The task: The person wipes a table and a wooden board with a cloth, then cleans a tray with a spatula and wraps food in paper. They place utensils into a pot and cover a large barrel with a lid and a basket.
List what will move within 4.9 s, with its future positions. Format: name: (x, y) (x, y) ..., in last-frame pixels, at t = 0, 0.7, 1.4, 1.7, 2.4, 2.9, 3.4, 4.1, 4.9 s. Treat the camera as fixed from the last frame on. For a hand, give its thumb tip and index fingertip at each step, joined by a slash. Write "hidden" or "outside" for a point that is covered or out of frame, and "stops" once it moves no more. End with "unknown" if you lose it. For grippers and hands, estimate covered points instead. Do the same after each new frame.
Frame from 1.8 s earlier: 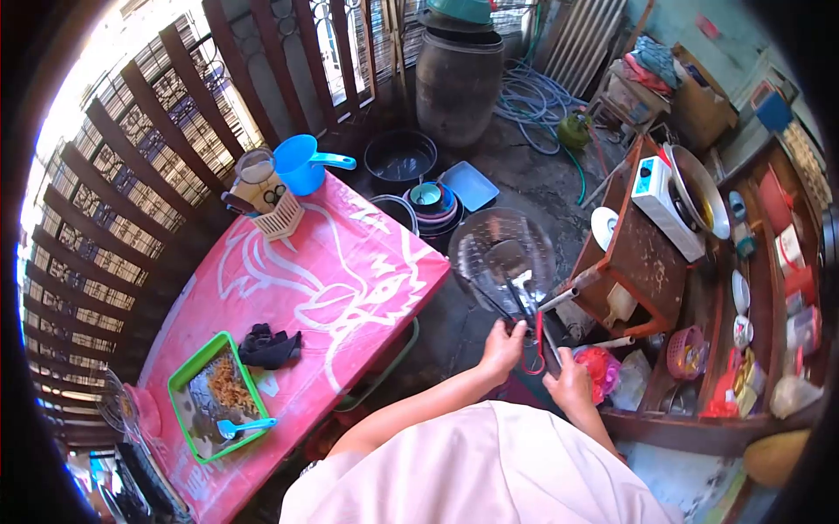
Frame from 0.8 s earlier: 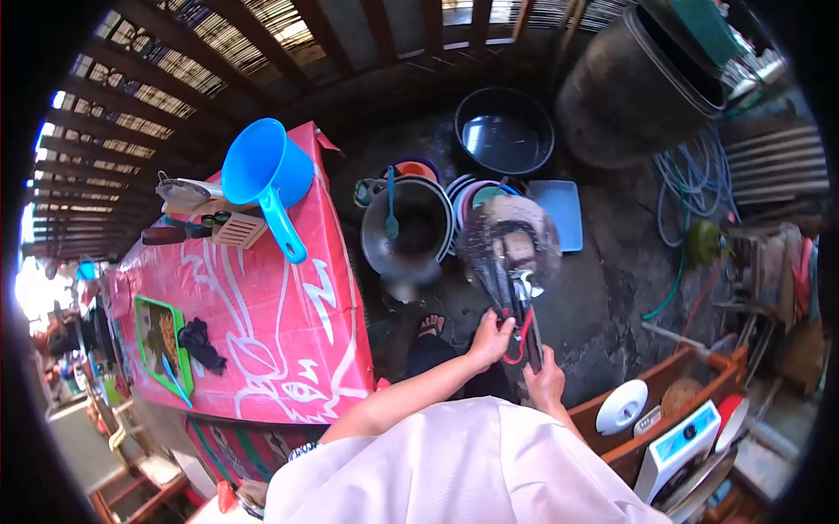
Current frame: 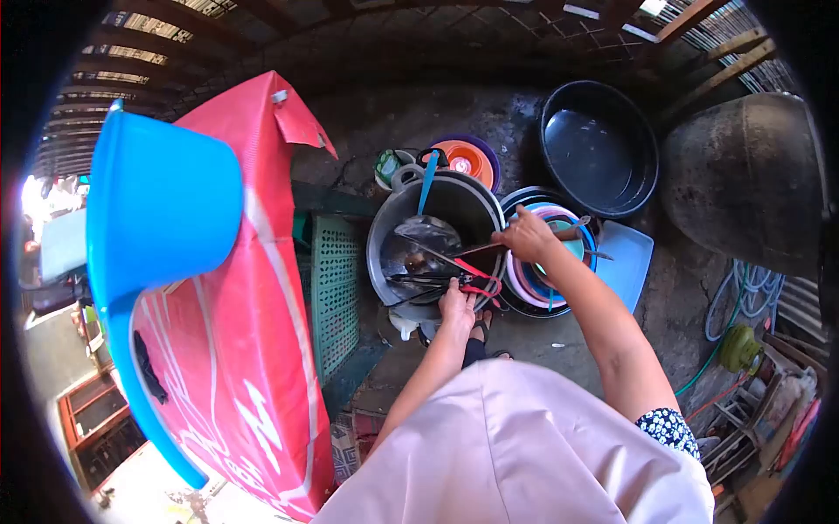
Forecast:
large metal skimmer with wooden handle: (425, 255) (430, 243) (544, 300) (630, 330) (682, 282) (676, 281) (676, 281) (676, 281) hidden
bunch of red and black tongs: (446, 275) (449, 265) (551, 339) (620, 358) (674, 291) (663, 303) (663, 303) hidden hidden
large aluminium pot: (435, 246) (440, 243) (559, 305) (637, 341) (683, 288) (683, 290) (683, 290) (683, 290) hidden
left hand: (453, 276)/(458, 278) (456, 271)/(459, 271) (562, 373)/(552, 360) (591, 396)/(592, 378) (489, 396)/(482, 391) (535, 392)/(532, 378) (550, 414)/(555, 390) outside/(236, 519) (168, 433)/(160, 421)
right hand: (506, 243)/(501, 242) (485, 260)/(489, 270) (583, 357)/(578, 352) (624, 390)/(616, 387) (664, 317)/(663, 315) (641, 351)/(638, 355) (579, 454)/(580, 451) (554, 470)/(556, 462) (132, 413)/(121, 398)

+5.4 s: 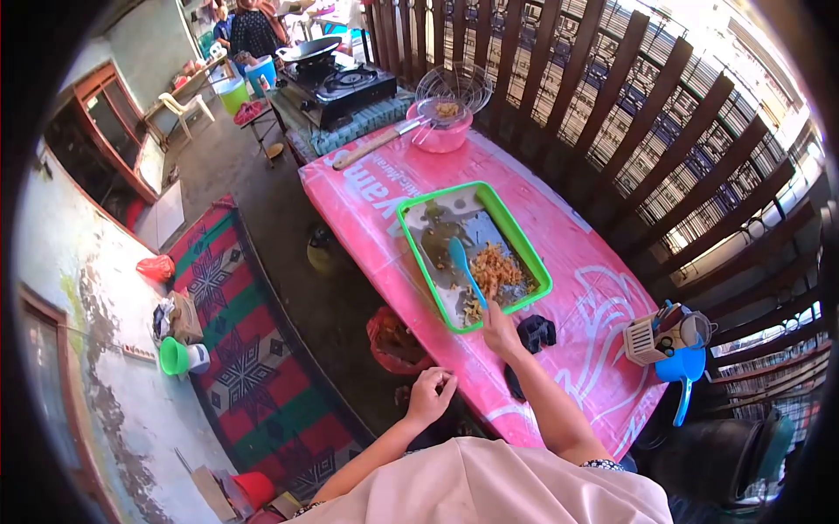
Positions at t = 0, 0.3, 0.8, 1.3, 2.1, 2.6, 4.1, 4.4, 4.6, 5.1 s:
blue plastic spatula: (467, 271) (458, 264) (525, 293) (518, 291) (460, 288) (456, 321) (517, 236) (448, 148) (431, 123) (436, 102)
green plastic tray: (473, 255) (473, 255) (467, 251) (472, 255) (474, 273) (477, 271) (475, 260) (478, 266) (477, 268) (504, 274)
brown paper with fried food scraps: (472, 259) (472, 259) (465, 259) (469, 259) (471, 279) (475, 278) (474, 270) (473, 277) (475, 277) (520, 280)
left hand: (458, 380)/(452, 382) (431, 317)/(423, 316) (401, 213)/(406, 205) (406, 208)/(409, 207) (400, 248)/(396, 241) (400, 256)/(397, 248) (398, 265)/(408, 250) (400, 268)/(404, 265) (401, 263)/(403, 261) (413, 275)/(418, 273)
right hand: (487, 307)/(489, 298) (476, 306)/(479, 296) (511, 341)/(528, 333) (508, 337)/(517, 336) (473, 339)/(481, 319) (468, 386)/(475, 365) (519, 290)/(525, 279) (452, 185)/(461, 172) (430, 153)/(440, 142) (423, 126)/(434, 117)

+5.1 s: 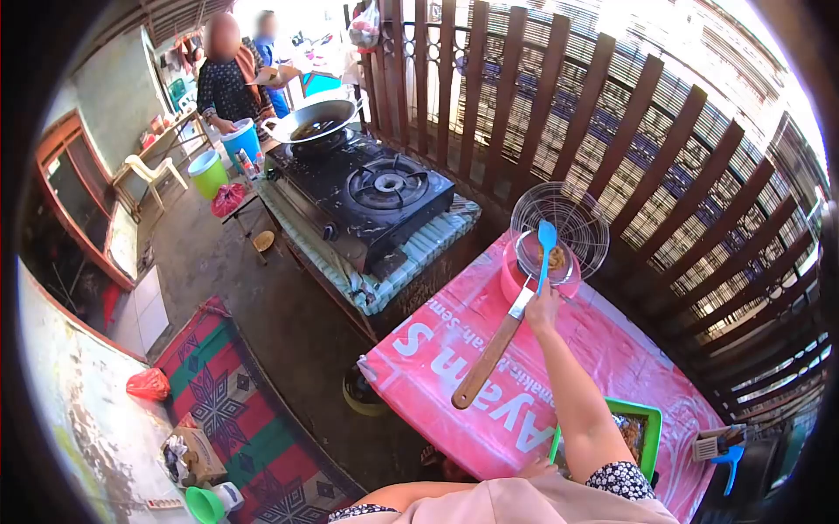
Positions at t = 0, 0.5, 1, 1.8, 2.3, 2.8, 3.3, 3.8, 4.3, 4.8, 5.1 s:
blue plastic spatula: (545, 253) (544, 271) stops
green plastic tray: (616, 443) (599, 453) (598, 454) (596, 450) (595, 450) (597, 451) (601, 440) stops
brown paper with fried food scraps: (624, 439) (604, 452) (619, 451) (609, 446) (606, 447) (612, 453) (611, 444) (604, 450) (610, 520) outside (468, 485)
left hand: (550, 482)/(552, 477) (557, 485)/(555, 485) (560, 476)/(556, 474) (559, 480)/(557, 480) (559, 480)/(557, 479) (564, 470)/(561, 470) (589, 445)/(579, 437) (598, 448)/(579, 437) outside/(593, 519) outside outside
right hand: (536, 294)/(547, 278) (601, 370)/(606, 353) (661, 486)/(662, 482) (650, 416)/(651, 411) (647, 416)/(646, 415) (641, 470)/(641, 466) (622, 475)/(626, 460) (627, 481)/(622, 474) outside/(621, 517) outside (482, 488)/(481, 483)

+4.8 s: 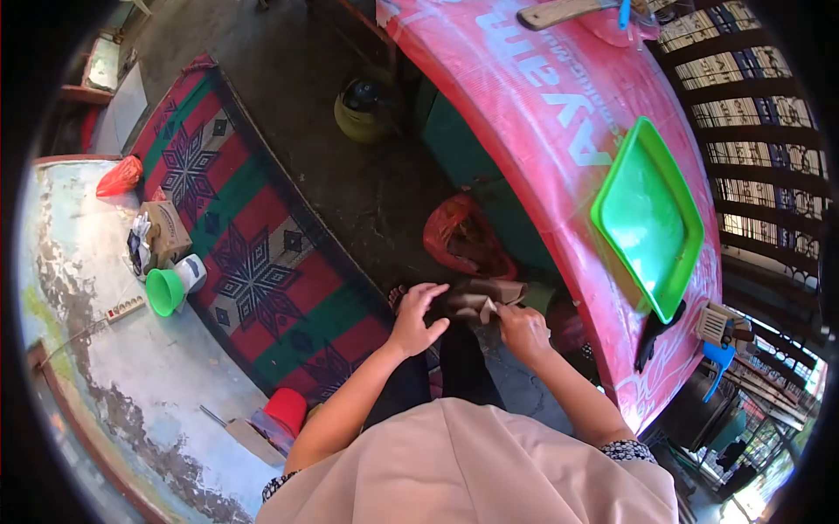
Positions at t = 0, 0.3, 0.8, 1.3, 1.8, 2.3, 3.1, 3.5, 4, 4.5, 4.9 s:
green plastic tray: (649, 219) (649, 219) (649, 219) (650, 226) (642, 223) (555, 187) (650, 221) (660, 217) stops
brown paper with fried food scraps: (482, 300) (467, 235) (473, 234) hidden hidden hidden hidden hidden hidden hidden hidden
black cloth: (655, 333) (655, 333) (655, 333) (655, 333) (666, 322) (641, 403) (688, 319) (687, 373) (647, 355) stops
blue plastic water dipper: (718, 355) (718, 355) (718, 355) (718, 355) (718, 355) (718, 355) (718, 355) (718, 355) (718, 355) (724, 351) (722, 417)
left hand: (445, 322)/(447, 292) (417, 328)/(412, 311) (414, 310)/(409, 300) (611, 208)/(599, 197) (586, 226)/(585, 209) (473, 220)/(468, 203) (687, 258)/(678, 246) (748, 310)/(750, 300) (771, 343)/(763, 342) (700, 377)/(700, 375) (673, 423)/(673, 419)
right hand: (506, 321)/(500, 308) (481, 246)/(481, 239) (485, 274)/(486, 257) (628, 380)/(626, 373) (666, 319)/(681, 307) (647, 396)/(652, 405) (685, 336)/(693, 331) (691, 375)/(694, 376) (670, 381)/(671, 374) (714, 378)/(711, 374) (708, 441)/(707, 435)

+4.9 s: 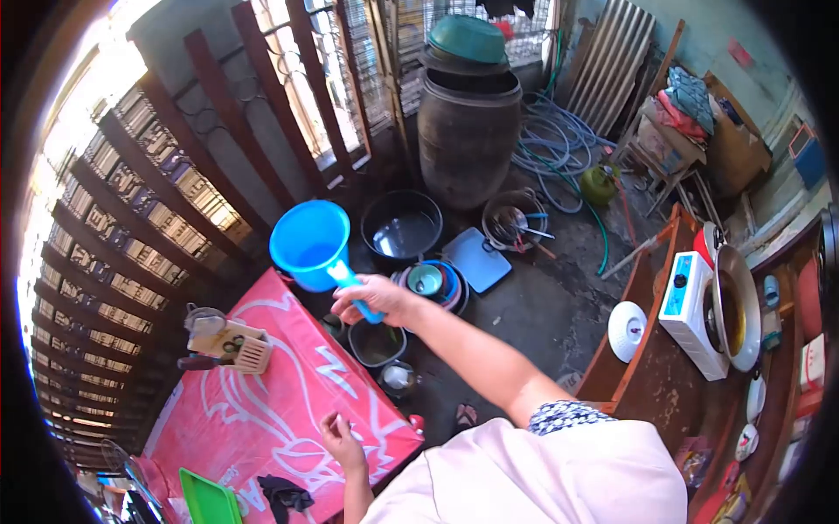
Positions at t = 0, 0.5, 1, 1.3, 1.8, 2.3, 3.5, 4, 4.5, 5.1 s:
blue plastic water dipper: (313, 246) (543, 153) (528, 61) (491, 66) (472, 15) (465, 14) (467, 20) (455, 28) (461, 19) (451, 24)
dark round barrel lid: (464, 60) (464, 60) (464, 60) (464, 60) (464, 60) (464, 60) (481, 64) stops
teal plastic colander basket: (467, 39) (467, 39) (467, 39) (467, 39) (467, 39) (467, 39) (481, 51) (480, 53) (477, 60) (476, 65)
left hand: (337, 417)/(336, 414) (409, 322)/(406, 318) (418, 215)/(413, 212) (401, 255)/(395, 254) (490, 311)/(483, 319) (496, 291)/(491, 299) (477, 76)/(467, 93) (470, 94)/(457, 104) (449, 75)/(440, 78) (455, 86)/(444, 90)
right hand: (341, 294)/(339, 293) (549, 207)/(543, 196) (535, 103)/(537, 94) (521, 90)/(515, 81) (489, 37)/(482, 22) (488, 39)/(478, 26) (501, 44)/(491, 30) (495, 49)/(483, 36) (490, 41)/(484, 31) (483, 46)/(479, 37)

